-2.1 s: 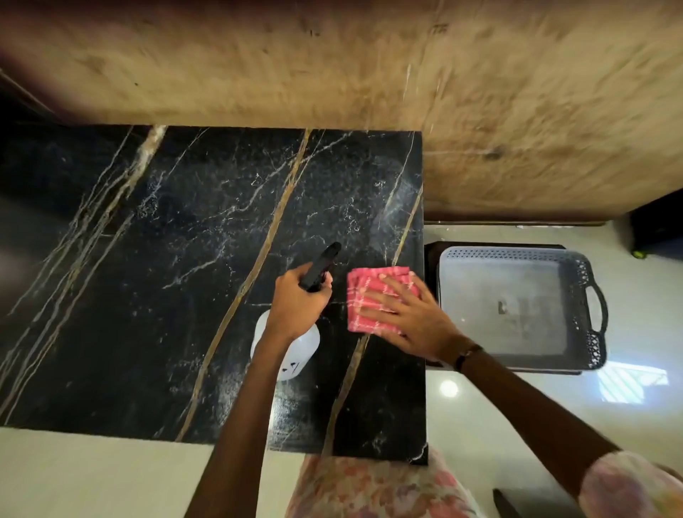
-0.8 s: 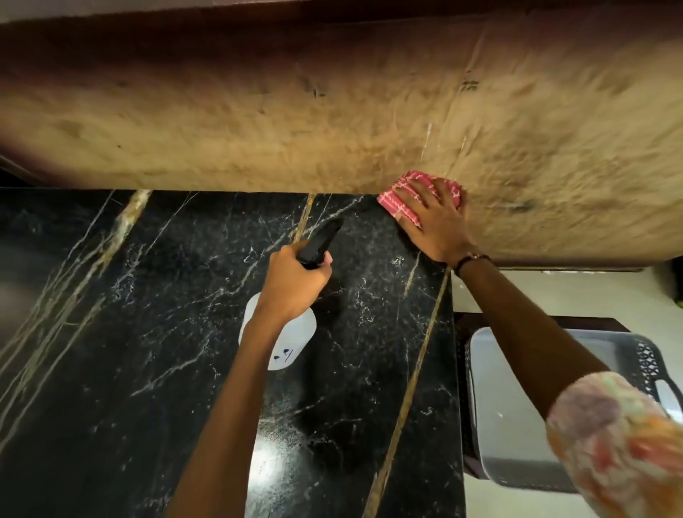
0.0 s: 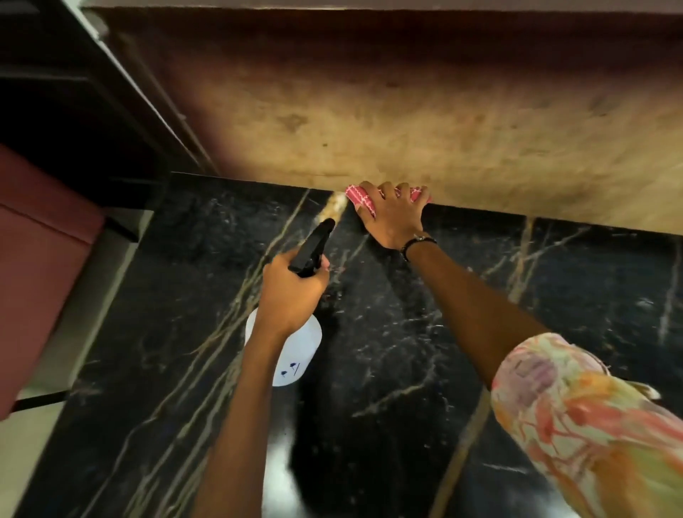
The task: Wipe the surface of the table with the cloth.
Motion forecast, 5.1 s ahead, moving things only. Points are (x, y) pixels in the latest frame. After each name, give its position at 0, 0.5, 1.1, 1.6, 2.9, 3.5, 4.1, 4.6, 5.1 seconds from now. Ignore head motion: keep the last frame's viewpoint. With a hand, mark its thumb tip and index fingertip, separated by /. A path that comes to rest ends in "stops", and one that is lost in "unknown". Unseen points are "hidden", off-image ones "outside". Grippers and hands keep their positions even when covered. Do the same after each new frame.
pink checked cloth: (382, 198) (211, 175) (253, 184) (166, 183) (111, 263) (50, 432) outside outside outside
white spray bottle with black trigger: (291, 317) (133, 314) (108, 346) (62, 388) outside outside outside outside outside
left hand: (324, 266)/(325, 271) (165, 263)/(168, 264) (138, 292)/(142, 294) (89, 327)/(95, 324) outside outside outside outside outside
right hand: (360, 207)/(365, 186) (188, 185)/(193, 166) (239, 192)/(241, 168) (150, 202)/(147, 189) (86, 292)/(122, 273) (28, 480)/(43, 453) outside outside outside

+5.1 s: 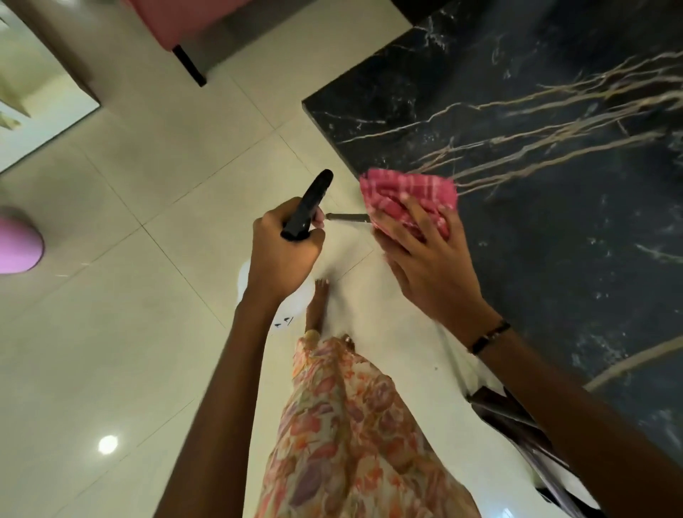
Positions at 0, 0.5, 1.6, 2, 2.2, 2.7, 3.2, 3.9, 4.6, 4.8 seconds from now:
pink checked cloth: (409, 203) (421, 222) (548, 384) outside outside outside outside outside outside outside
white spray bottle with black trigger: (283, 263) (309, 292) (390, 454) outside outside outside outside outside outside outside
left hand: (316, 234)/(326, 225) (337, 252)/(365, 236) (438, 432)/(442, 431) (512, 510)/(515, 509) outside outside outside outside outside outside
right hand: (391, 252)/(380, 225) (422, 268)/(393, 233) (533, 416)/(511, 380) outside outside outside outside outside outside outside

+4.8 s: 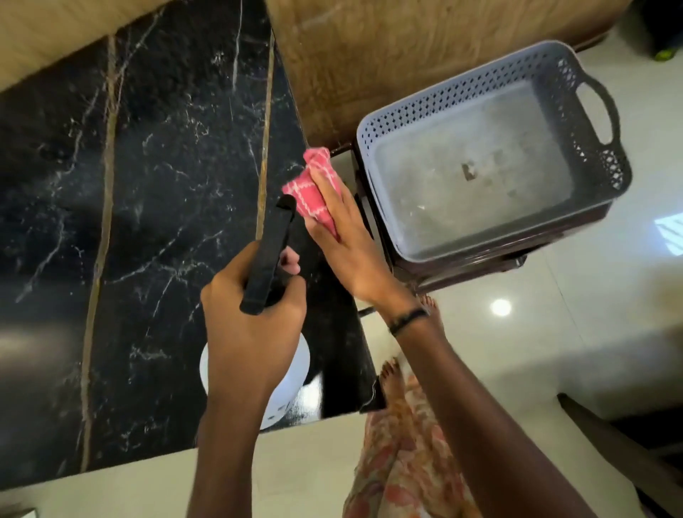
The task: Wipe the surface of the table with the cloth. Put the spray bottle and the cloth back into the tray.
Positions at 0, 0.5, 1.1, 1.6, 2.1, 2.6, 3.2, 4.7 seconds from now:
pink checked cloth: (316, 192) (294, 123) (265, 34) (275, 95) (204, 199) (140, 380) (3, 434) outside
white spray bottle with black trigger: (259, 336) (252, 194) (221, 130) (153, 224) outside outside outside outside
left hand: (292, 271)/(303, 261) (282, 127)/(289, 122) (246, 74)/(253, 53) (169, 164)/(165, 135) (20, 396)/outside outside outside outside
right hand: (308, 216)/(315, 169) (286, 146)/(287, 92) (257, 51)/outside (275, 138)/(253, 91) (192, 246)/(170, 219) (156, 430)/(111, 412) (27, 486)/outside outside

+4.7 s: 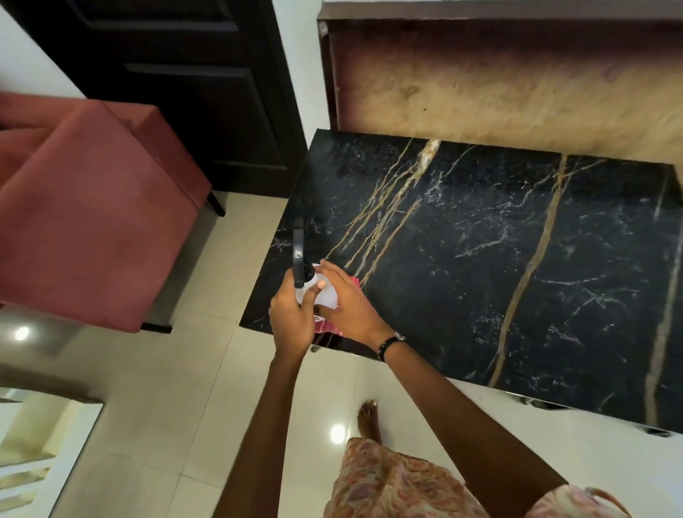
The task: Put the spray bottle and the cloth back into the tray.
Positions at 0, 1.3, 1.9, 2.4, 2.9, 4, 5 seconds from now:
pink checked cloth: (333, 318) (333, 318) hidden hidden hidden (335, 305) (356, 294)
white spray bottle with black trigger: (312, 286) outside outside outside stops
left hand: (319, 279)/(302, 271) outside outside outside outside (326, 317)/(310, 317) (348, 282)/(346, 279)
right hand: (308, 303)/(315, 262) outside outside outside outside (371, 306)/(370, 301) (375, 298)/(373, 276)

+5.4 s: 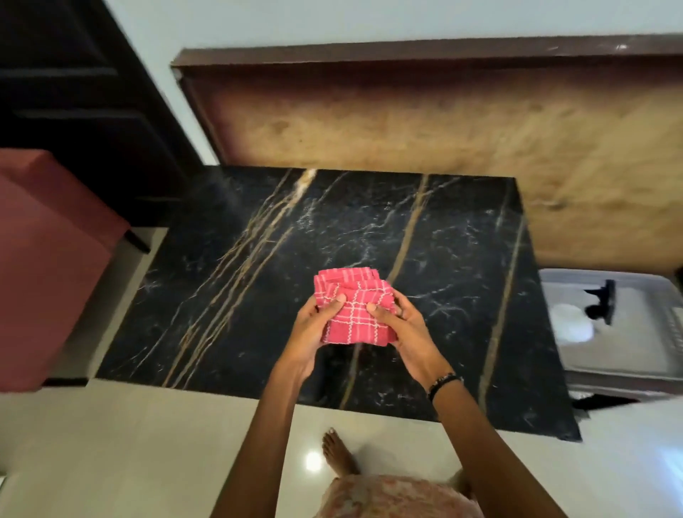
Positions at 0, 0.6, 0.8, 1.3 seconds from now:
pink checked cloth: (354, 307) outside outside (649, 331)
left hand: (347, 298)/(343, 288) (680, 340)/(659, 313) outside/(666, 331) (663, 352)/(649, 341)
right hand: (368, 309)/(375, 287) outside outside (669, 356)/(665, 346)

